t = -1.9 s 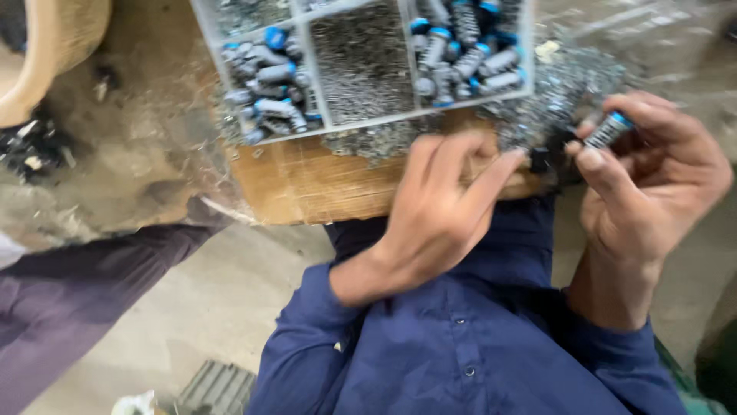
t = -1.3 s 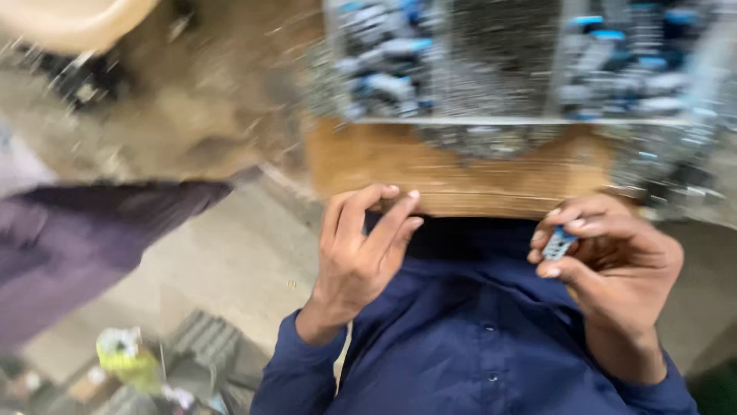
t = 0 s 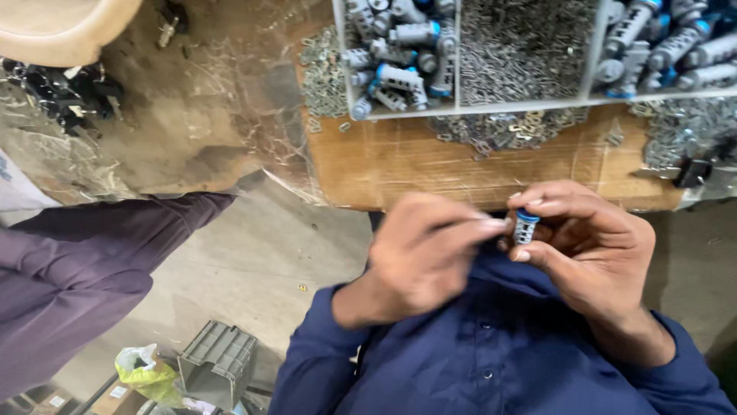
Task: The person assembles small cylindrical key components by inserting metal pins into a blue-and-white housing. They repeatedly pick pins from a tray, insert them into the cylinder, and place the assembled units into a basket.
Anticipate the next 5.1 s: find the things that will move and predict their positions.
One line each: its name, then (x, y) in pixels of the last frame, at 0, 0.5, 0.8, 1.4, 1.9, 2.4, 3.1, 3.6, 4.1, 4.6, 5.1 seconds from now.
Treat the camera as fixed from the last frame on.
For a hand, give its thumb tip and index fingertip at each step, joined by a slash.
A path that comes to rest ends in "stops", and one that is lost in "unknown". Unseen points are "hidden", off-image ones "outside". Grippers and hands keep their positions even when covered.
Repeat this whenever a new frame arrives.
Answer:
grey lock cylinder with blue cap: (525, 227) (537, 248) (534, 275) (593, 237) (645, 231) (639, 240) (540, 234) (524, 237) (508, 240) (507, 229) (541, 246)
left hand: (453, 229)/(467, 219) (532, 245)/(551, 233) (537, 269)/(537, 245) (521, 218)/(530, 203) (549, 228)/(570, 199) (557, 220)/(574, 179) (529, 238)/(534, 237) (453, 257)/(463, 247) (396, 207)/(391, 193) (480, 246)/(486, 238) (475, 222)/(471, 197)
right hand: (522, 246)/(536, 206) (535, 260)/(544, 223) (536, 280)/(543, 241) (587, 255)/(607, 224) (626, 247)/(659, 219) (621, 256)/(652, 228) (536, 252)/(551, 216) (490, 267)/(489, 234) (505, 252)/(511, 220) (505, 246)/(512, 213) (533, 256)/(540, 227)

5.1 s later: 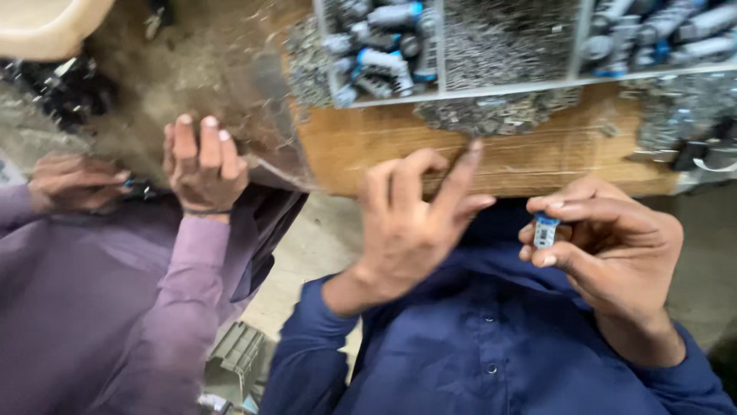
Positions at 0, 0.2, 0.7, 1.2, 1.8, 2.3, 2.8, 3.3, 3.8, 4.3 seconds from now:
grey lock cylinder with blue cap: (545, 231) (536, 233) (536, 222) (507, 220) (512, 217) (517, 214) (522, 198) (514, 189) (589, 197) (560, 204)
left hand: (475, 204)/(472, 176) (446, 212)/(455, 199) (524, 221)/(528, 216) (475, 238)/(486, 230) (458, 243)/(478, 224) (382, 147)/(353, 106) (434, 185)/(429, 165) (475, 199)/(476, 193) (439, 171)/(431, 134) (449, 166)/(435, 122)
right hand: (536, 242)/(544, 210) (534, 245)/(543, 211) (529, 243)/(544, 204) (505, 243)/(510, 205) (496, 250)/(498, 215) (514, 226)/(524, 191) (522, 215)/(533, 175) (517, 209)/(527, 172) (584, 218)/(604, 183) (550, 216)/(566, 183)

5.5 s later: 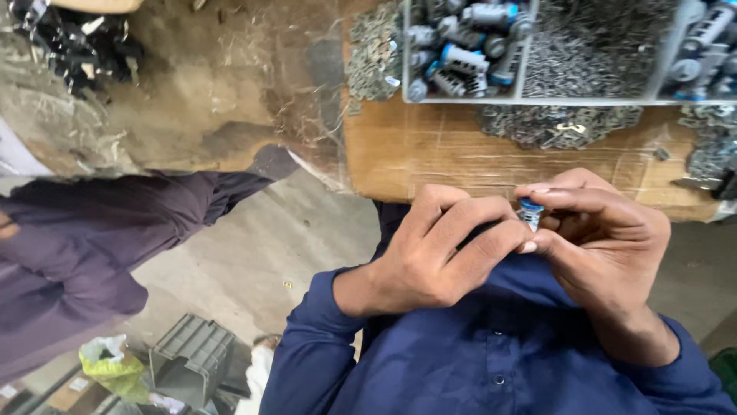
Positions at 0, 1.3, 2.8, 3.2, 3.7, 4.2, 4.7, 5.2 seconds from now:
grey lock cylinder with blue cap: (529, 214) (559, 200) outside outside (618, 150) outside outside hidden
black-headed keys on a ring: (726, 184) (726, 184) (726, 184) outside (600, 98) (645, 173) (697, 158) hidden
left hand: (503, 231)/(518, 224) (436, 182)/(443, 165) outside outside (657, 117)/(651, 97) (647, 167)/(639, 160) (712, 193)/(702, 171) unknown
right hand: (525, 232)/(535, 200) (557, 223)/(573, 182) outside outside (645, 154)/(645, 130) outside/(734, 143) (720, 191)/(726, 162) outside

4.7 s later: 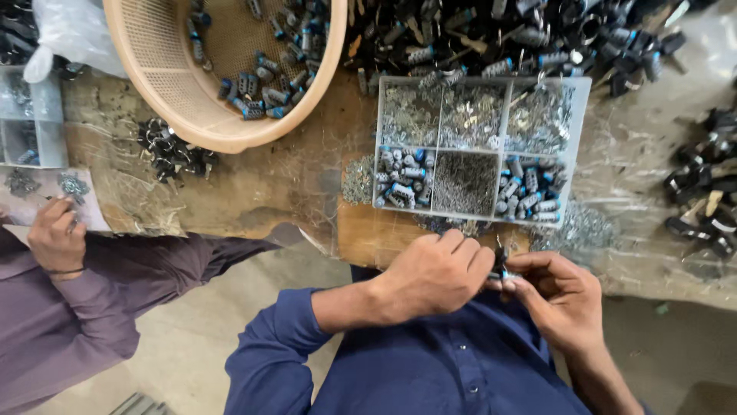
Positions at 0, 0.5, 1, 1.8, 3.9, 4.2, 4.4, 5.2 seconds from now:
left hand: (483, 276)/(475, 266) (469, 106)/(453, 46) (358, 192)/(369, 163) (366, 243)/(371, 210) (350, 245)/(345, 212) (353, 229)/(348, 194) (368, 231)/(366, 198) (456, 287)/(445, 239)
right hand: (516, 283)/(515, 267) (524, 273)/(531, 242) (610, 231)/(615, 223) (519, 216)/(519, 197) (579, 260)/(571, 224) (588, 245)/(594, 223) (551, 246)/(566, 210) (590, 260)/(590, 241)

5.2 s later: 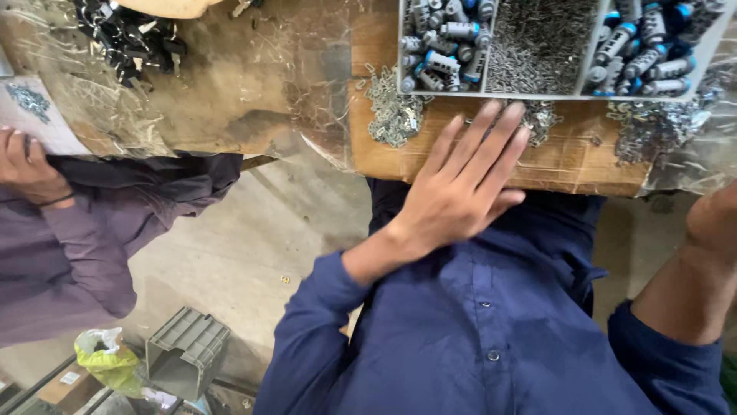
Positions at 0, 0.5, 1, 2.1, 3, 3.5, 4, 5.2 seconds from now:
grey lock cylinder with blue cap: hidden hidden (682, 9) (621, 25) (629, 21) (613, 40) (612, 40) (604, 21)
left hand: (515, 192)/(506, 127) (490, 146)/(503, 114) (528, 35)/(524, 28) (608, 27)/outside (584, 26)/(591, 6) (604, 26)/(592, 14) (605, 35)/(584, 33) (588, 17)/(574, 7)
right hand: (719, 151)/(722, 124) (598, 93)/(597, 75) (690, 33)/outside (598, 45)/(643, 15) (602, 37)/outside (596, 60)/(630, 40) (590, 60)/(627, 40) (586, 45)/(627, 13)

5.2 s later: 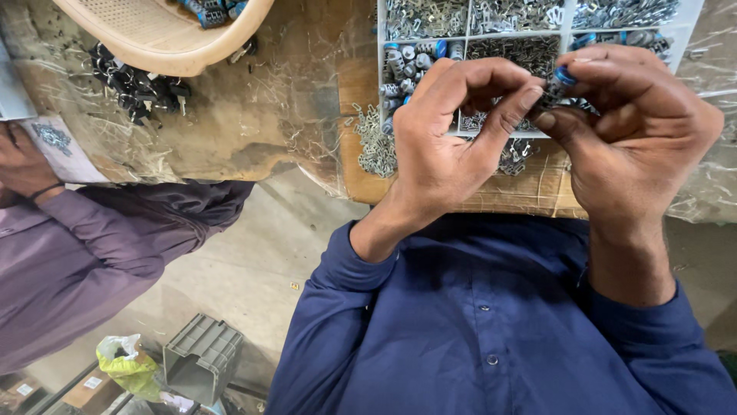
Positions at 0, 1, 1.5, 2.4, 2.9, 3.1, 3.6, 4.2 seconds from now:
grey lock cylinder with blue cap: (555, 88) (571, 78) (576, 81) (558, 94) (557, 97) (572, 86) (550, 94) (557, 98)
left hand: (533, 95)/(519, 86) (521, 89)/(513, 79) (528, 88)/(525, 77) (538, 105)/(532, 94) (539, 116)/(537, 91) (520, 97)/(519, 78) (527, 94)/(518, 83) (536, 107)/(521, 96)
right hand: (542, 108)/(574, 83) (554, 96)/(584, 60) (555, 104)/(595, 68) (555, 107)/(577, 88) (552, 109)/(573, 90) (559, 95)/(588, 62) (550, 103)/(573, 86) (550, 107)/(575, 88)

